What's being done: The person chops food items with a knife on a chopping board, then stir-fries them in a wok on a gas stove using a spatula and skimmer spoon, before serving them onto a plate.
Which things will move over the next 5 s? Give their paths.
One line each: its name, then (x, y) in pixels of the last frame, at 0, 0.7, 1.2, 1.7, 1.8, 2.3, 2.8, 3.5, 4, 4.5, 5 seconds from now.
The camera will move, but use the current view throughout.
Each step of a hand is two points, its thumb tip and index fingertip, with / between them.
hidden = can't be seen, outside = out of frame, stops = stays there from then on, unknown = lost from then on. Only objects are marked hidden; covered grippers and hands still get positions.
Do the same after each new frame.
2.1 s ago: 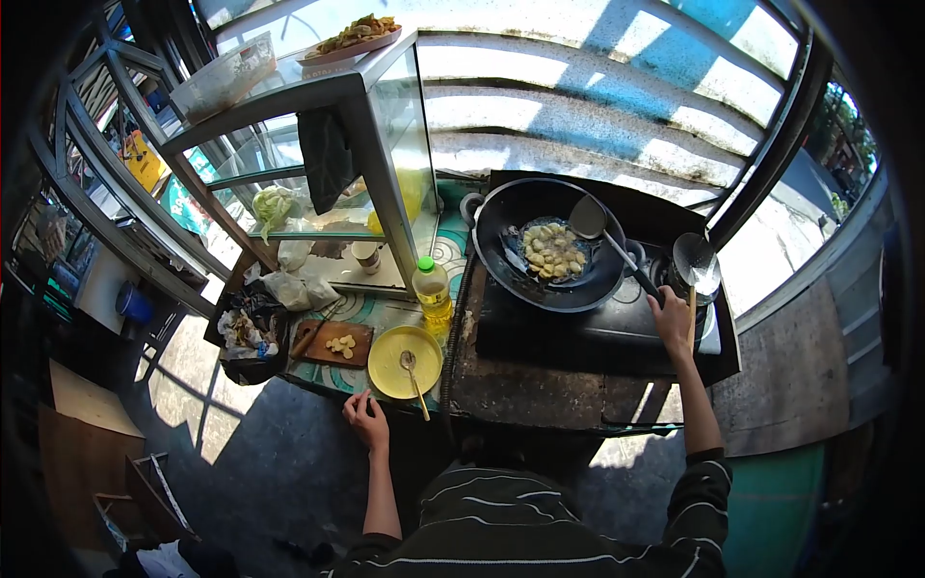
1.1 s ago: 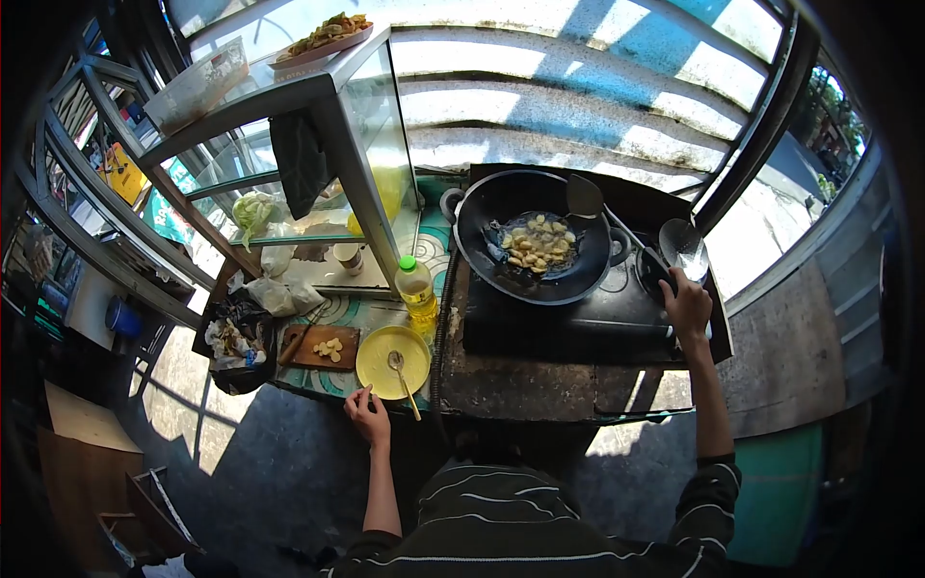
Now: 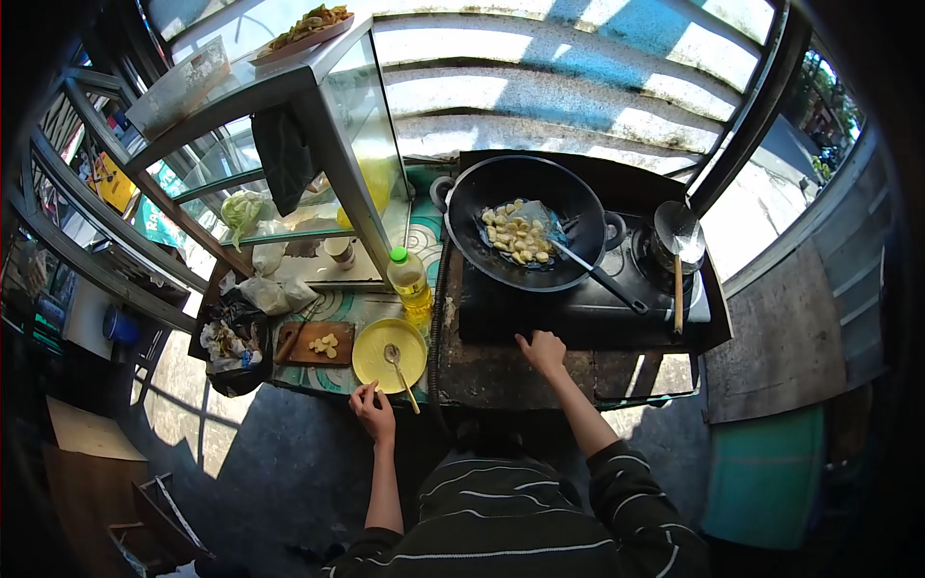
metal spatula with black handle: (581, 263) (581, 263) (581, 263) (581, 263) (581, 263) (592, 234) (592, 234) (623, 190) (586, 227) (602, 237) (603, 193)
perforated skimmer with wooden handle: (678, 260) (678, 260) (693, 249) (688, 199) (668, 195) (490, 220) (476, 232) (479, 228) (472, 235) stops
batch of golden fried food pieces: (516, 234) (516, 234) (516, 234) (516, 234) (516, 234) (516, 234) (527, 233) (538, 225) (525, 236) (534, 229) (531, 228)
left hand: (380, 394)/(375, 384) (413, 364)/(412, 352) (594, 356)/(600, 344) (677, 309)/(660, 297) (654, 308)/(646, 298) (483, 344)/(465, 332) (466, 350)/(453, 340) (472, 345)/(461, 334) (466, 352)/(456, 342) (463, 360)/(455, 350) (466, 353)/(457, 343)
right hand: (517, 337)/(536, 343) (551, 337)/(545, 347) (683, 303)/(669, 299) (669, 305)/(658, 290) (662, 294)/(651, 283) (647, 259)/(644, 261) (651, 247)/(651, 248) (680, 214)/(669, 195) (654, 245)/(642, 232) (661, 248)/(653, 241) (663, 229)/(654, 208)

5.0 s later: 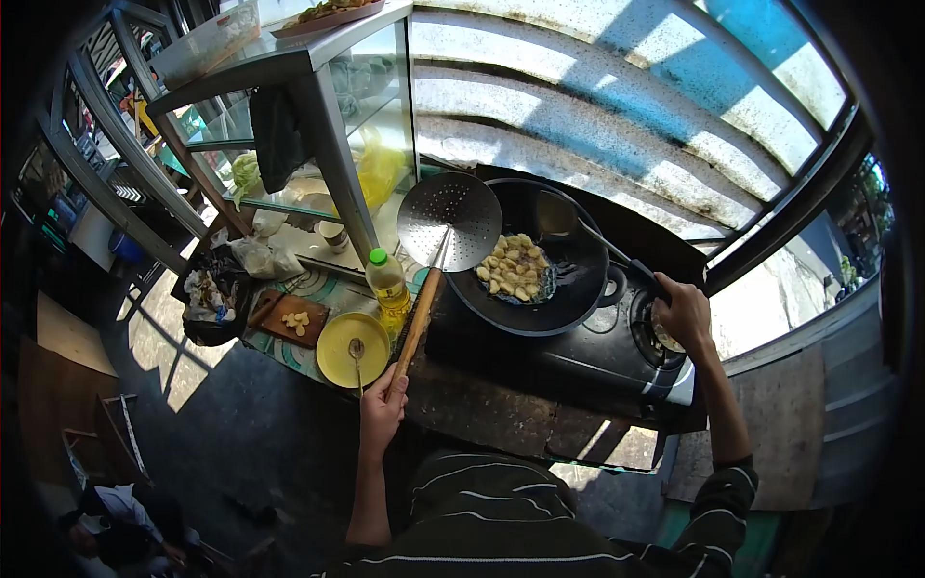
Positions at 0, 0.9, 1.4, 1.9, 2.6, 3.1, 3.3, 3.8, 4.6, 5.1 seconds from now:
metal spatula with black handle: (607, 247) (579, 295) (593, 272) (605, 259) (562, 306) (607, 280) (611, 264) (586, 255) (581, 313) (588, 311)
perforated skimmer with wooden handle: (437, 269) (426, 270) (455, 279) (478, 287) (463, 266) (464, 275) (472, 279) (488, 290) (481, 273) (479, 281)
batch of golden fried food pieces: (513, 267) (514, 263) (532, 254) (498, 254) (479, 232) (478, 241) (485, 247) (499, 256) (496, 235) (491, 246)
left hand: (406, 378)/(403, 364) (400, 377)/(392, 358) (422, 373)/(419, 354) (438, 375)/(441, 358) (428, 363)/(431, 345) (434, 366)/(440, 351) (440, 366)/(447, 352) (454, 374)/(460, 361) (439, 373)/(440, 348) (446, 376)/(450, 351)
right hand: (660, 305)/(659, 279) (637, 342)/(629, 328) (654, 334)/(648, 315) (656, 325)/(658, 298) (613, 344)/(607, 331) (657, 327)/(654, 311) (664, 317)/(660, 297) (643, 320)/(645, 289) (637, 352)/(635, 332) (638, 350)/(633, 333)

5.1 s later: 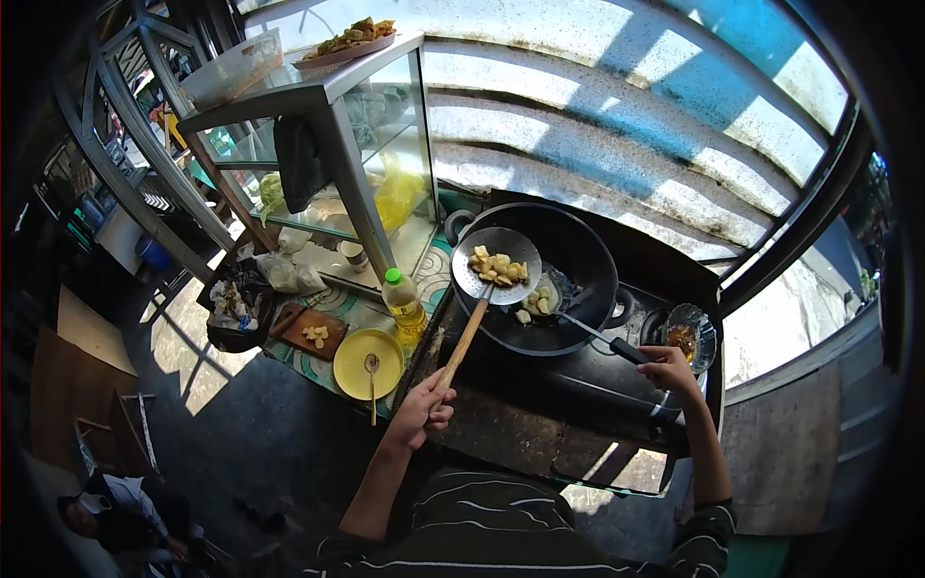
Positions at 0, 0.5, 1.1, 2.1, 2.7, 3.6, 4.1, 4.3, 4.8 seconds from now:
metal spatula with black handle: (590, 331) (610, 285) (609, 265) (579, 326) (604, 283) (614, 299) (606, 324) (589, 319) (568, 313)
perforated skimmer with wooden handle: (483, 301) (481, 304) (482, 309) hidden (488, 305) (484, 296) (478, 279) stops
batch of golden fried food pieces: (497, 267) (494, 270) (495, 274) hidden (502, 271) (500, 259) (495, 243) stops
right hand: (639, 370)/(636, 354) (664, 340)/(661, 320) (654, 331)/(656, 300) (626, 365)/(624, 347) (659, 340)/(657, 318) (659, 349)/(662, 326) (664, 343)/(664, 332) (642, 344)/(643, 334) (612, 350)/(614, 336)

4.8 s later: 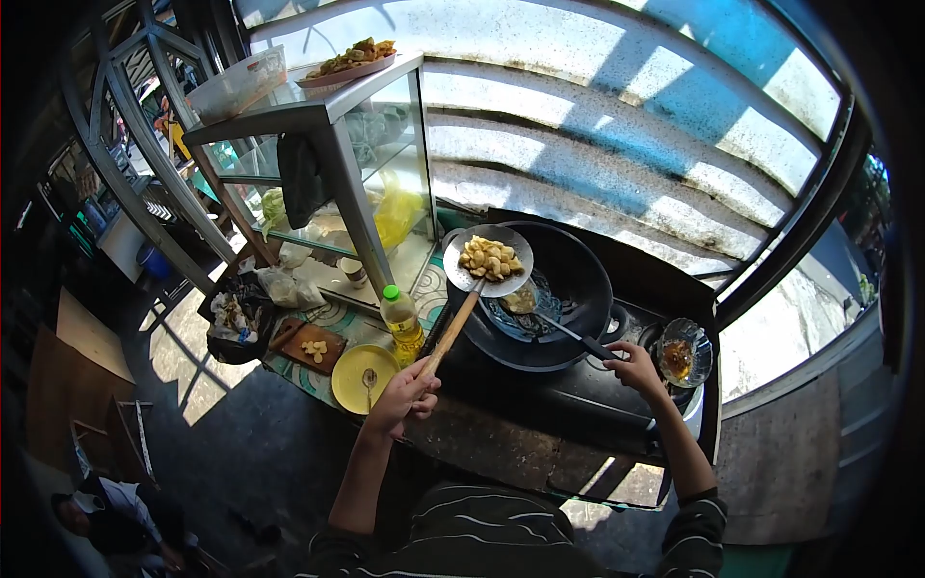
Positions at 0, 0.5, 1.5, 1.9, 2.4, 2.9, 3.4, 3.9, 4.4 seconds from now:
metal spatula with black handle: (562, 329) (580, 329) (590, 286) (601, 273) (605, 288) (592, 322) (567, 339) (559, 355) (561, 362)
perforated skimmer with wooden handle: (476, 292) (468, 298) (496, 316) (490, 315) (491, 312) (485, 304) (491, 312) (511, 315) (522, 306)
batch of golden fried food pieces: (490, 259) (480, 265) (509, 281) (506, 279) (508, 276) (505, 267) (513, 275) (533, 278) (544, 268)
left hand: (434, 375)/(442, 355) (433, 375)/(441, 357) (462, 387)/(470, 372) (455, 390)/(463, 372) (451, 391)/(459, 372) (438, 388)/(447, 369) (442, 393)/(448, 372) (456, 398)/(464, 378) (470, 392)/(477, 370)
right hand: (606, 364)/(608, 351) (625, 363)/(625, 351) (643, 346)/(647, 320) (650, 346)/(654, 318) (651, 363)/(653, 335) (649, 382)/(642, 362) (600, 409)/(610, 384) (580, 430)/(596, 401) (610, 444)/(623, 426)

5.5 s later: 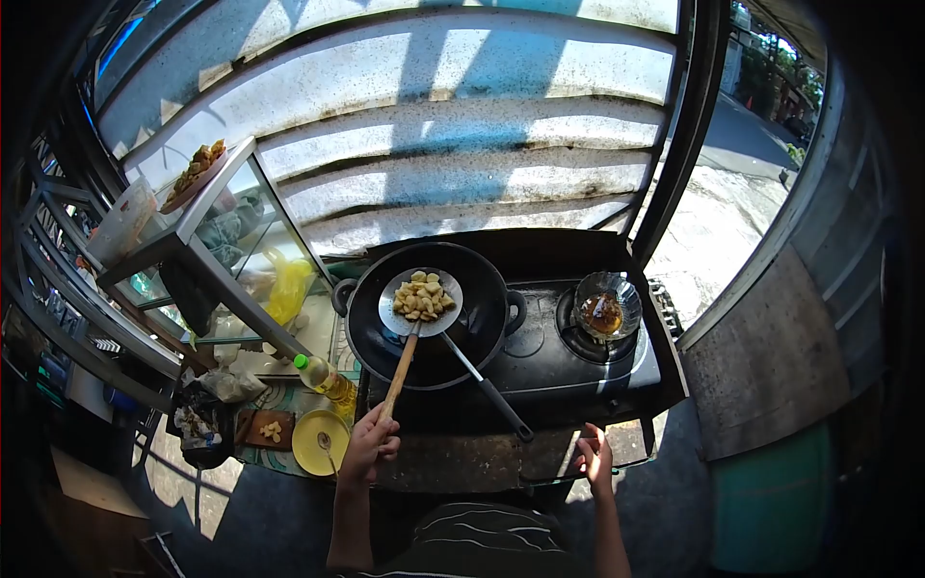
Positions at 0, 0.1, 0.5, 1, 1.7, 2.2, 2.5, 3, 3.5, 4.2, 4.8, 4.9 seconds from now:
perforated skimmer with wooden handle: (413, 335) (417, 335) (426, 337) (420, 328) (410, 321) (412, 325) (415, 334) (420, 343) (565, 319) (603, 328) stops
batch of golden fried food pieces: (422, 296) (426, 297) (434, 299) (430, 289) (419, 281) (420, 285) (423, 295) (427, 304) (576, 281) (608, 291) stops
left hand: (392, 419)/(396, 401) (394, 419)/(399, 400) (402, 421)/(407, 401) (395, 413)/(400, 393) (389, 402)/(394, 384) (390, 408)/(394, 389) (390, 421)/(393, 400) (398, 434)/(399, 412) (539, 400)/(546, 385) (605, 395)/(600, 384) (437, 473)/(441, 489) (377, 488)/(385, 504)
right hand: (580, 441)/(587, 426) (580, 440)/(588, 423) (587, 436)/(593, 420) (582, 434)/(589, 417) (577, 435)/(583, 419) (562, 438)/(566, 423) (554, 433)/(553, 420) (545, 427)/(528, 426) (571, 438)/(555, 436) (590, 456)/(577, 453) (518, 475)/(513, 473) (489, 484)/(485, 481)

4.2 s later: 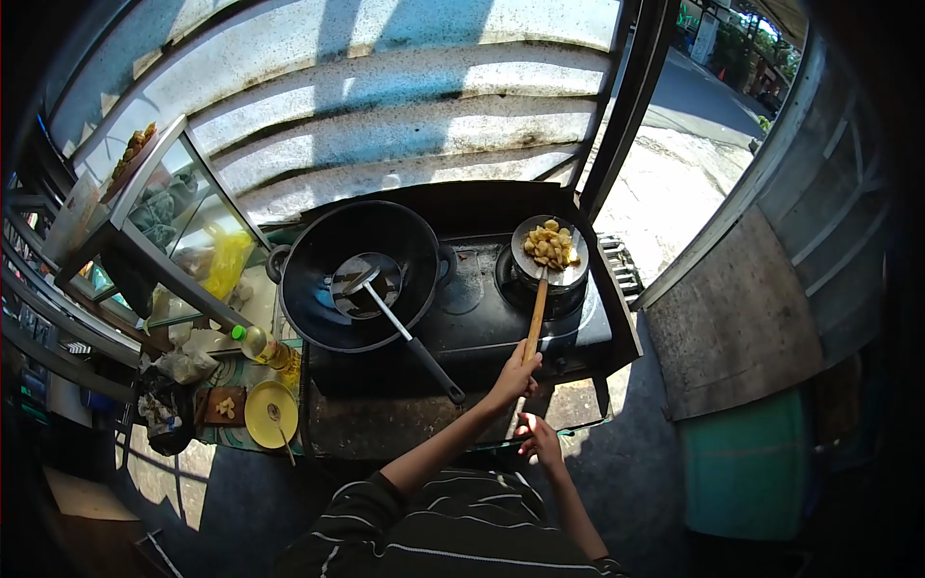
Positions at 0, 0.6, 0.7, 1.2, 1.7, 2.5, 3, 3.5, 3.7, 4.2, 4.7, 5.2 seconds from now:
left hand: (541, 353)/(537, 342) (354, 439)/(361, 455) (307, 457)/(318, 472) (260, 521)/(275, 513) (206, 515)/(219, 500) (210, 455)/(209, 450) (218, 412)/(215, 406) (221, 409)/(220, 399) (220, 405)/(220, 395) (220, 403)/(224, 397) (221, 400)/(223, 389) (219, 403)/(220, 390)
right hand: (533, 419)/(520, 414) (459, 439)/(454, 437) (429, 449)/(427, 446) (256, 541)/(244, 519) (247, 507)/(244, 492) (210, 433)/(204, 411) (226, 415)/(227, 392) (219, 412)/(219, 390) (218, 410)/(216, 389) stops

